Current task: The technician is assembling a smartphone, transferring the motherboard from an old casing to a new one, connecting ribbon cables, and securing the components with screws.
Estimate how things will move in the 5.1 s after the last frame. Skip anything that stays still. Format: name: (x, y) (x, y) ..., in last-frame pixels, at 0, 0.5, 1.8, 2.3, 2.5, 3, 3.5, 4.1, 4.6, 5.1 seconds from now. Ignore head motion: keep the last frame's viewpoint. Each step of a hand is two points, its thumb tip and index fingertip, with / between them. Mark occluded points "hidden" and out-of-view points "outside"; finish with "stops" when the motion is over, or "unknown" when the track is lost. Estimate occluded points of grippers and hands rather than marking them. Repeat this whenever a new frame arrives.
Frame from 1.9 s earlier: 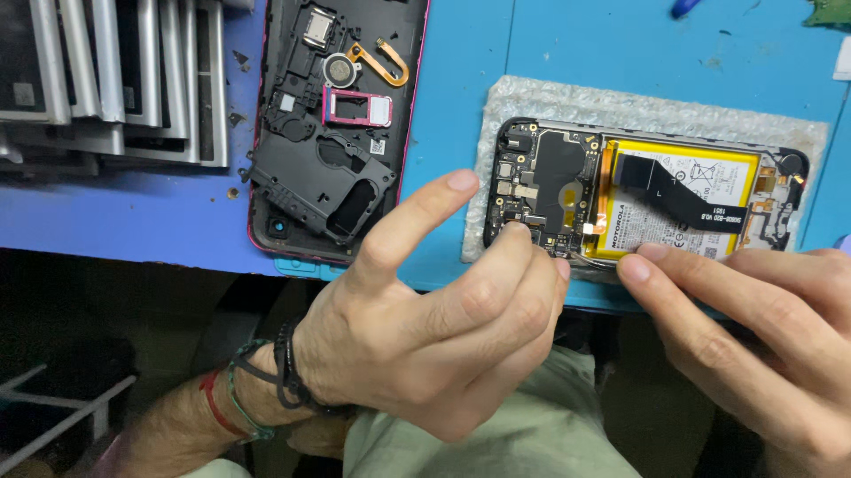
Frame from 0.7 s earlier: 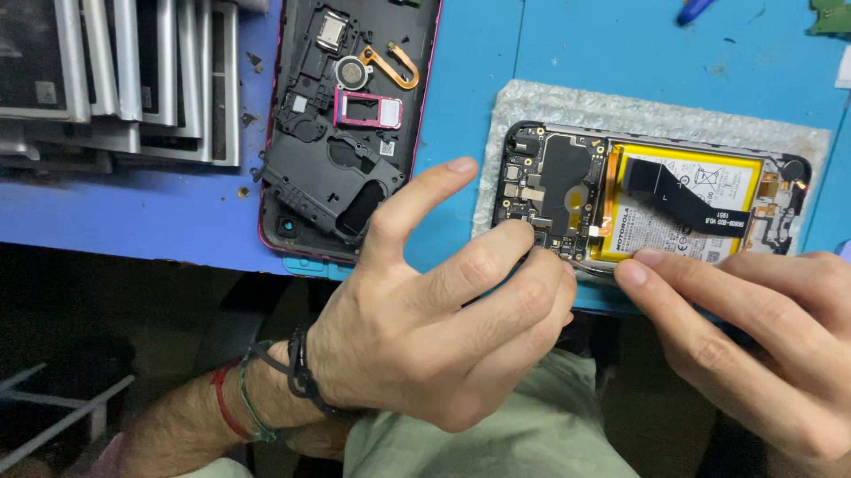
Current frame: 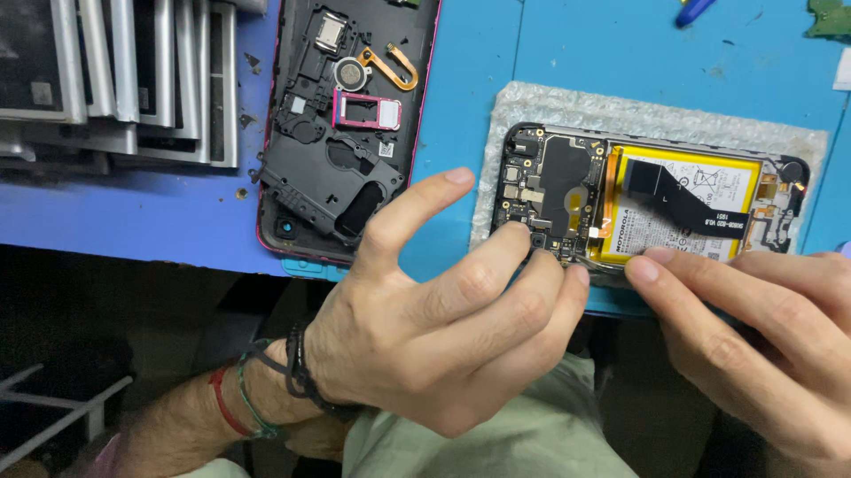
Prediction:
black curved tweezers: hidden hidden (684, 356) (680, 348) (672, 362) (667, 357) (671, 358) (680, 357) (682, 360) (682, 365)
left hand: (550, 323)/(571, 281) (569, 290)/(558, 280) (564, 323)/(528, 307) (563, 317)/(526, 309) (571, 324)/(529, 308) (561, 326)/(547, 285) (516, 278)/(470, 222) (507, 218)/(483, 187) (443, 249)/(518, 209) (564, 271)/(579, 207)
right hand: (689, 301)/(637, 270) (689, 303)/(640, 271) (666, 294)/(574, 253) (634, 303)/(574, 249) (642, 292)/(586, 250) (632, 303)/(573, 246) (608, 286)/(574, 244) (634, 297)/(578, 251) (639, 297)/(587, 253) (654, 311)/(650, 296)

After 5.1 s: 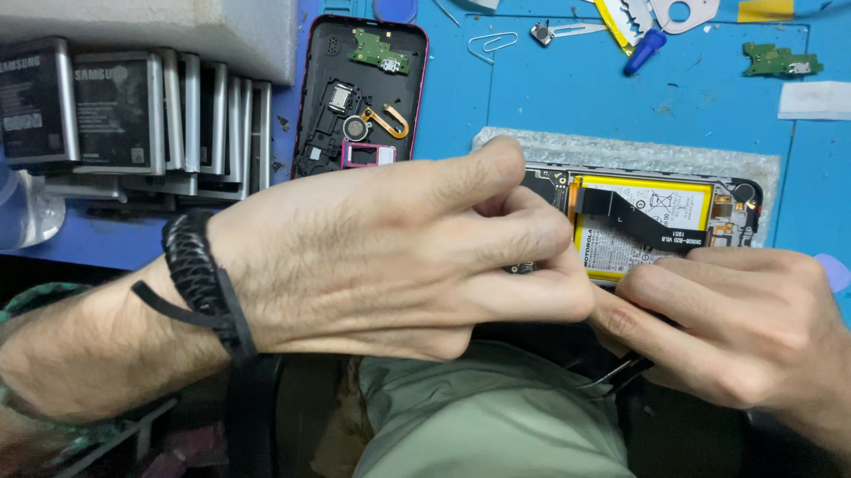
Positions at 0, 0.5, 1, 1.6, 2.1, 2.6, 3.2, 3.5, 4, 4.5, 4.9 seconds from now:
black curved tweezers: (636, 364) (643, 364) (636, 362) (634, 369) outside (795, 271) (680, 325) (679, 320) (666, 326) stops
left hand: (510, 276)/(526, 225) (491, 228)/(465, 201) (409, 245)/(465, 205) (443, 249)/(459, 217) (465, 262)/(456, 263) (517, 231)/(481, 209) (516, 246)/(474, 203) stops
right hand: (608, 315)/(609, 304) (599, 301)/(555, 271) (596, 298)/(552, 271) (599, 300)/(553, 278) (833, 256)/(837, 173) outside (617, 316)/(613, 256) (617, 297)/(623, 267) (605, 309)/(603, 276) (595, 294)/(614, 273) (599, 317)/(596, 271)

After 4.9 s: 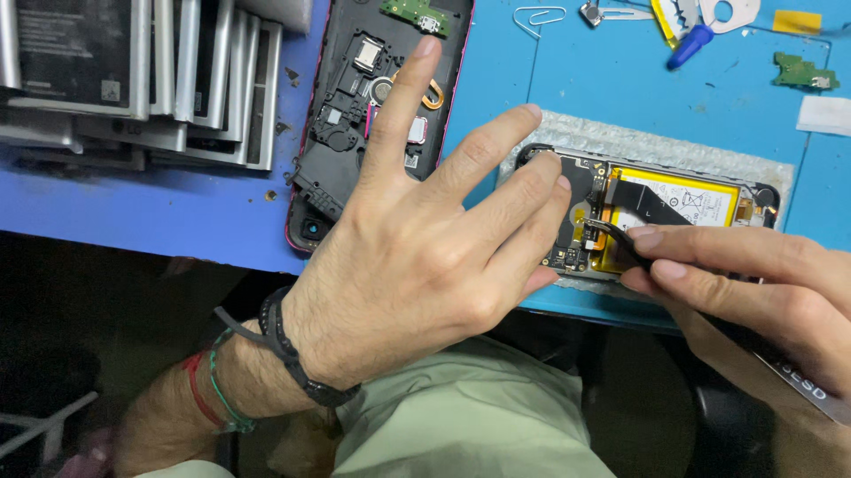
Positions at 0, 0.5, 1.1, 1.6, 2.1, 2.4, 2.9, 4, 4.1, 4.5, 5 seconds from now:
black curved tweezers: (729, 329) (734, 331) (716, 407) (708, 408) (698, 405) (698, 404) (696, 403) (725, 395) (723, 393) (701, 396) (711, 399)
left hand: (565, 242)/(543, 189) (561, 238)/(545, 189) (570, 210)/(562, 202) (557, 210)/(534, 226) (554, 210)/(535, 230) (557, 227)/(530, 249) (574, 253)/(549, 270) (569, 242)/(595, 251) (520, 236)/(536, 245) (612, 212)/(568, 273) (606, 240)/(565, 303)
right hand: (648, 320)/(658, 274) (657, 308)/(660, 272) (674, 391)/(657, 348) (677, 384)/(642, 332) (657, 386)/(632, 332) (649, 383)/(631, 329) (653, 393)/(626, 337) (650, 365)/(688, 325) (654, 368)/(686, 325) (658, 350)/(645, 312) (687, 401)/(674, 336)

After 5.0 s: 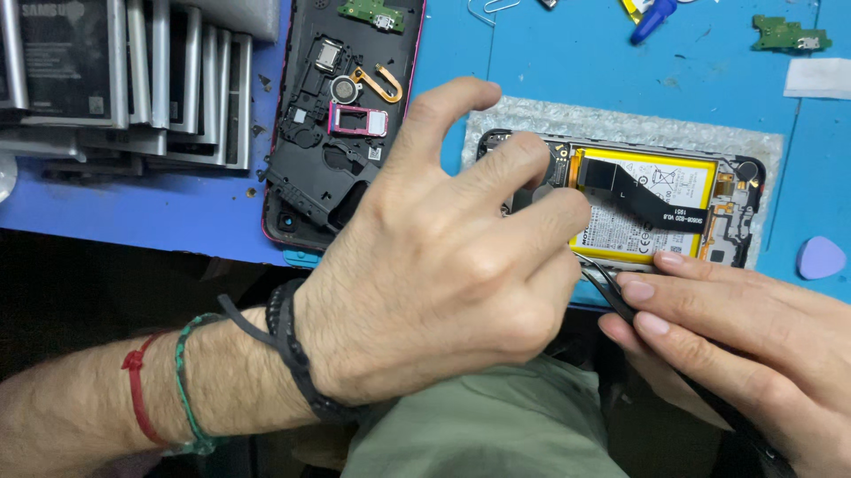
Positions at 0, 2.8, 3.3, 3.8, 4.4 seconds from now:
black curved tweezers: (683, 376) hidden hidden outside (829, 199)
left hand: (534, 205)/(501, 271) (521, 315)/(475, 184) (537, 234)/(495, 160) (553, 234)/(523, 160) (555, 216)/(504, 181)

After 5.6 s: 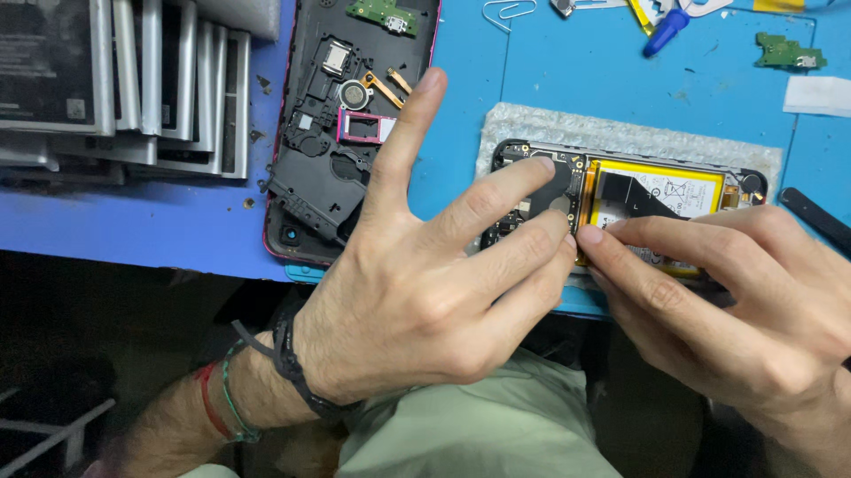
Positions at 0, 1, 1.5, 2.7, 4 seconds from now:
black ribbon cable: (646, 206) (646, 206) (639, 211) stops
left hand: (559, 242)/(545, 246) (564, 273)/(566, 246) (603, 258)/(580, 181) (621, 240)/(563, 215) (614, 231)/(583, 175)
right hand: (621, 251)/(593, 233) (648, 281)/(635, 247) (636, 232)/(625, 214) (635, 238)/(619, 210) (641, 229)/(617, 216)

